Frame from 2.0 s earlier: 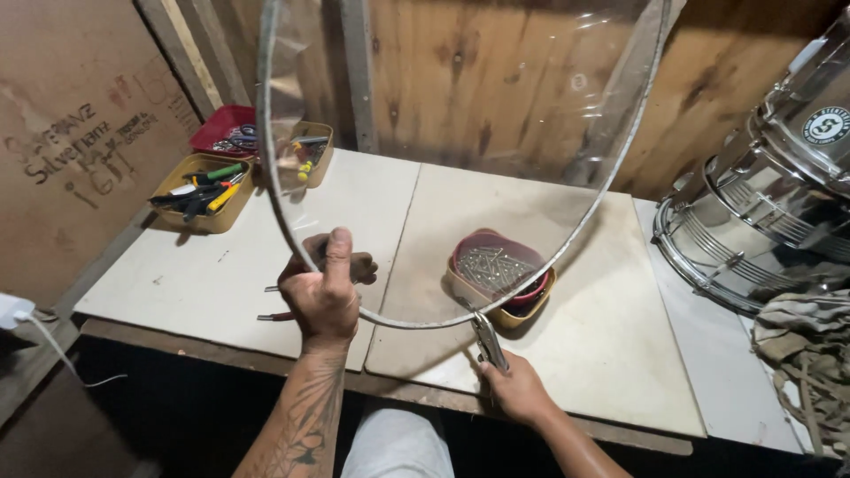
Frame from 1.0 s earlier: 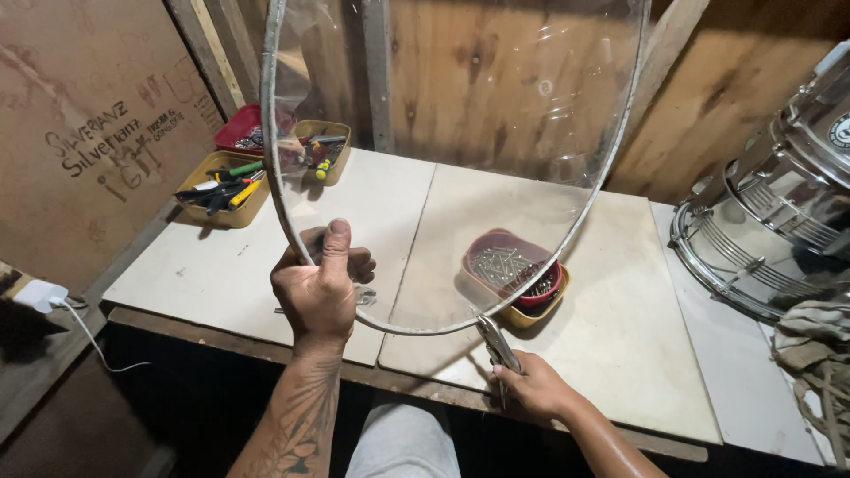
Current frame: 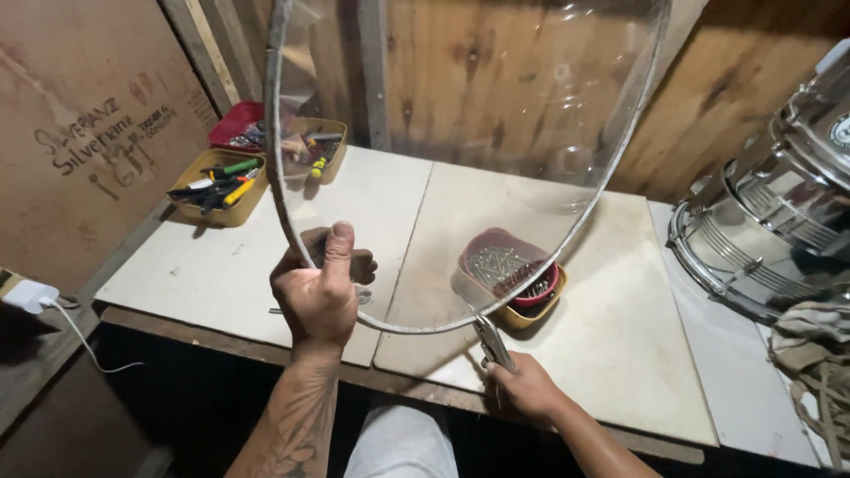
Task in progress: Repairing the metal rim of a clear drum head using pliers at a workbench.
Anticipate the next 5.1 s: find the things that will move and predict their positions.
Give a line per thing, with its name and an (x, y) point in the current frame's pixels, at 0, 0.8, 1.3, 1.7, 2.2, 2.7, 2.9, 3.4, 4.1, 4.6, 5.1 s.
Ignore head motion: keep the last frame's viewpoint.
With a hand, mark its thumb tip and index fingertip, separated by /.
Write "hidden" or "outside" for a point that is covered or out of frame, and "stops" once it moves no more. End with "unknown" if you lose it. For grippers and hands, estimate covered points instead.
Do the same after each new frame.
clear drum head with metal rim: (464, 93) (449, 96) (438, 102) (451, 96) (464, 96) (459, 101) (454, 104) (441, 109) (453, 100) (458, 105) (428, 103)
silver locking pliers: (498, 351) (495, 355) (491, 359) (499, 350) (495, 351) (499, 352) (499, 354) (496, 356) (490, 358) (501, 368) (572, 346)
left hand: (343, 225)/(349, 250) (321, 224)/(329, 248) (318, 222)/(323, 249) (332, 214)/(338, 244) (340, 214)/(344, 244) (331, 217)/(337, 240) (321, 222)/(329, 248) (315, 224)/(319, 249) (320, 236)/(323, 258) (314, 233)/(324, 253) (309, 231)/(318, 258)
right hand: (487, 368)/(489, 379) (489, 373)/(488, 383) (487, 380)/(485, 386) (498, 371)/(494, 379) (488, 375)/(493, 375) (491, 368)/(494, 375) (492, 371)/(495, 377) (489, 373)/(493, 380) (475, 383)/(490, 381) (496, 383)/(499, 392) (581, 368)/(579, 361)

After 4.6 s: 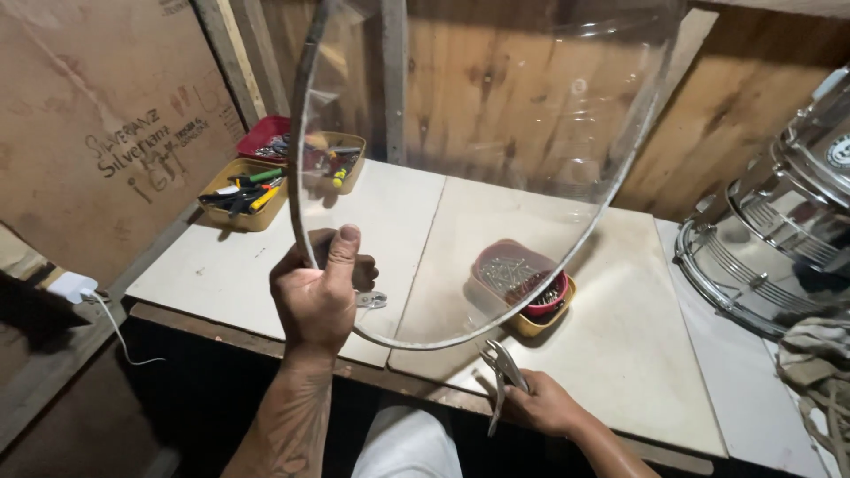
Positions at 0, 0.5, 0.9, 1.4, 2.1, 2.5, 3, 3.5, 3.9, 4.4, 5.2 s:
clear drum head with metal rim: (482, 117) (455, 116) (436, 114) (440, 114) (446, 111) (445, 111) (442, 112) (447, 117) (447, 117) (441, 117) (449, 118)
silver locking pliers: (510, 373) (579, 354) (579, 375) (583, 378) (583, 378) (583, 378) (583, 378) (583, 378) (586, 377) (584, 377) (539, 380)
left hand: (350, 227)/(355, 247) (344, 226)/(350, 252) (346, 230)/(345, 245) (364, 233)/(361, 246) (372, 232)/(373, 253) (375, 233)/(374, 254) (373, 236)/(369, 255) (387, 235)/(385, 255) (382, 237)/(378, 256) (375, 241)/(376, 265) (373, 230)/(372, 255)
right hand: (505, 387)/(508, 396) (588, 375)/(585, 369) (579, 378)/(587, 356) (640, 374)/(644, 375) (642, 376)/(643, 375) (642, 376)/(642, 376) (642, 376)/(642, 376) (587, 402)/(597, 385) (583, 400)/(592, 380) (592, 440)/(596, 390) (564, 424)/(529, 376)

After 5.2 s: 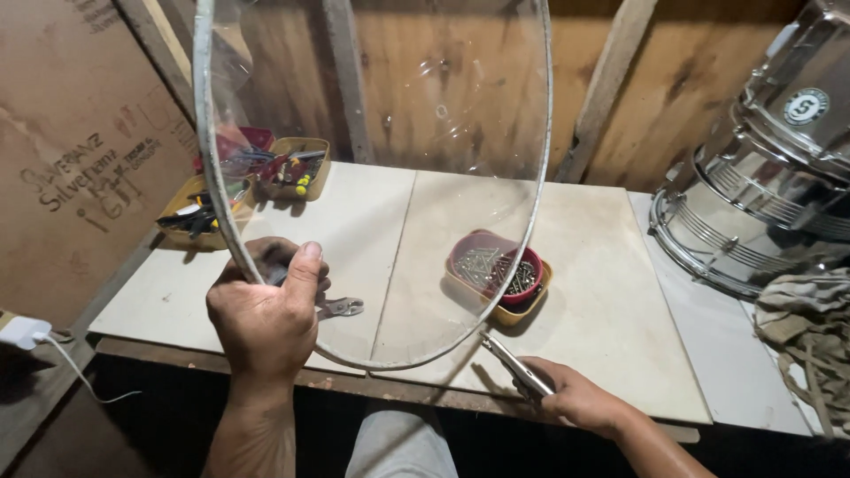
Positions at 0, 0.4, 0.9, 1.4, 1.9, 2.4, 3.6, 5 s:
silver locking pliers: (519, 369) (514, 361) (506, 356) (503, 357) (500, 353) (500, 357) stops
left hand: (309, 245)/(312, 272) (304, 240)/(309, 267) (308, 242)/(310, 267) (306, 241)/(309, 266) (304, 246)/(303, 268) (302, 245)/(300, 268) (312, 247)/(312, 272) (289, 268)/(287, 291)
right hand: (546, 412)/(509, 367) (539, 402)/(504, 358) (532, 400)/(500, 354) (500, 385)/(494, 355) (511, 385)/(502, 376) (518, 383)/(505, 382) (486, 381)/(495, 380) (490, 389)/(498, 389)

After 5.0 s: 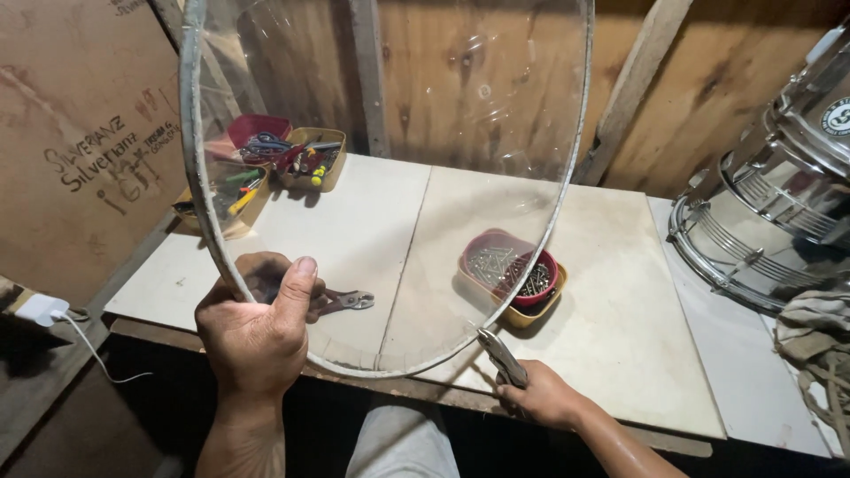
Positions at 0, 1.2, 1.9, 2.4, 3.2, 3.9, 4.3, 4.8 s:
clear drum head with metal rim: (388, 114) (375, 113) (382, 115) (394, 113) (375, 114) (366, 110) (350, 117) (360, 119)
left hand: (309, 259)/(306, 282) (290, 263)/(289, 284) (289, 267)/(288, 285) (278, 272)/(271, 281) (271, 271)/(271, 288) (270, 272)/(270, 289) (259, 273)/(252, 285) (257, 278)/(256, 294)
right hand: (499, 390)/(508, 390) (514, 384)/(513, 384) (504, 384)/(509, 388) (506, 380)/(501, 377) (495, 376)/(503, 381) (487, 374)/(497, 380) (496, 376)/(506, 385) (489, 375)/(498, 383)

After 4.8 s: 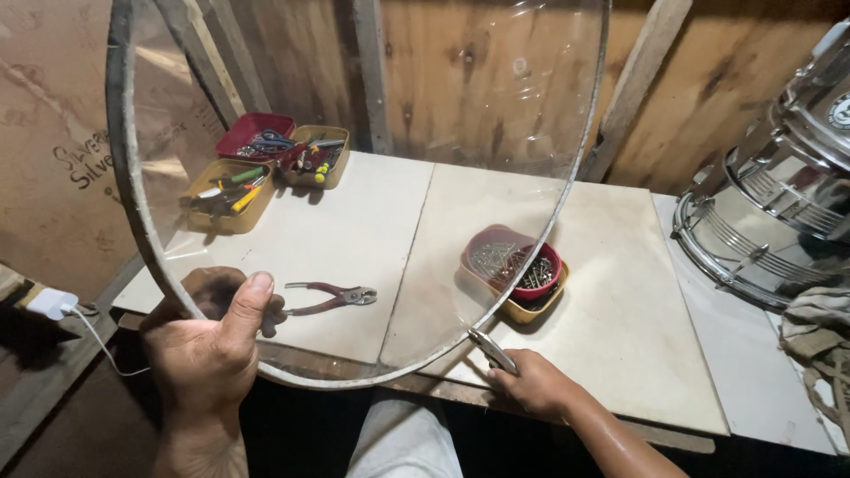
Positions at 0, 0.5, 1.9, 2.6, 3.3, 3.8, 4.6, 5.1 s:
clear drum head with metal rim: (360, 116) (367, 112) (396, 101) (404, 99) (413, 103) (422, 100) stops
silver locking pliers: (495, 355) (496, 357) (517, 336) (509, 338) (506, 346) stops
left hand: (259, 273)/(258, 288) (262, 271)/(259, 286) (303, 146)/(306, 169) (315, 134)/(314, 155) (325, 135)/(324, 152) (327, 141)/(325, 157) stops
right hand: (491, 371)/(500, 379) (491, 373)/(501, 382) (528, 354)/(522, 357) (517, 359)/(515, 361) (503, 371)/(500, 379) (507, 367)/(511, 370) (510, 366)/(515, 371) (501, 371)/(503, 371)

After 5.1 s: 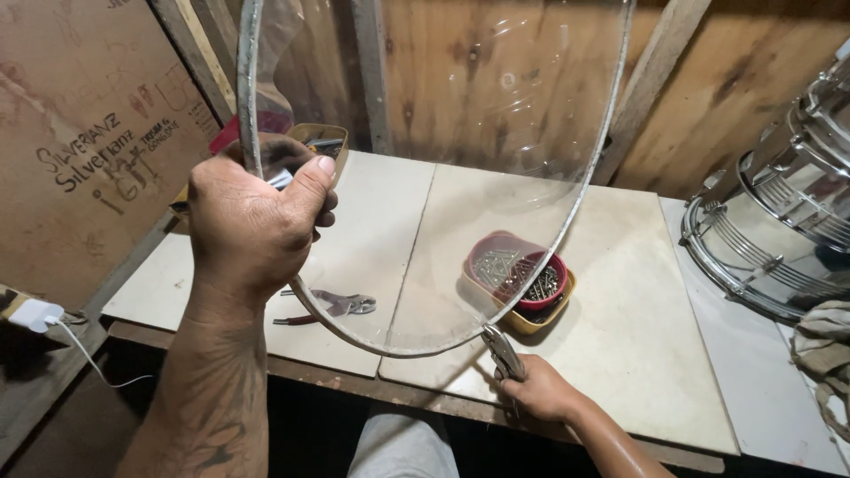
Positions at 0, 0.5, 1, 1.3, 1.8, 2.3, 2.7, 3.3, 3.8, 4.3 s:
clear drum head with metal rim: (433, 109) (387, 100) (400, 104) (408, 105) (390, 113) (341, 150) (342, 170) (362, 255) stops
silver locking pliers: (507, 357) (503, 354) (502, 356) (500, 356) (536, 349) (583, 345) (568, 363) (569, 365) (565, 329) (561, 332)
left hand: (325, 158)/(319, 168) (272, 227)/(269, 231) (277, 232)/(283, 252) (281, 236)/(284, 247) (271, 230)/(271, 242) (240, 239)/(233, 243) (230, 254)/(230, 262) (259, 319)/(265, 342) (390, 368)/(387, 363) (518, 395)/(532, 423)
right hand: (504, 384)/(507, 384) (495, 389)/(502, 385) (492, 386)/(510, 384) (495, 378)/(507, 385) (526, 360)/(521, 365) (569, 353)/(555, 351) (560, 378)/(543, 375) (556, 380)/(544, 375) (555, 329)/(538, 315) (553, 326)/(538, 309)

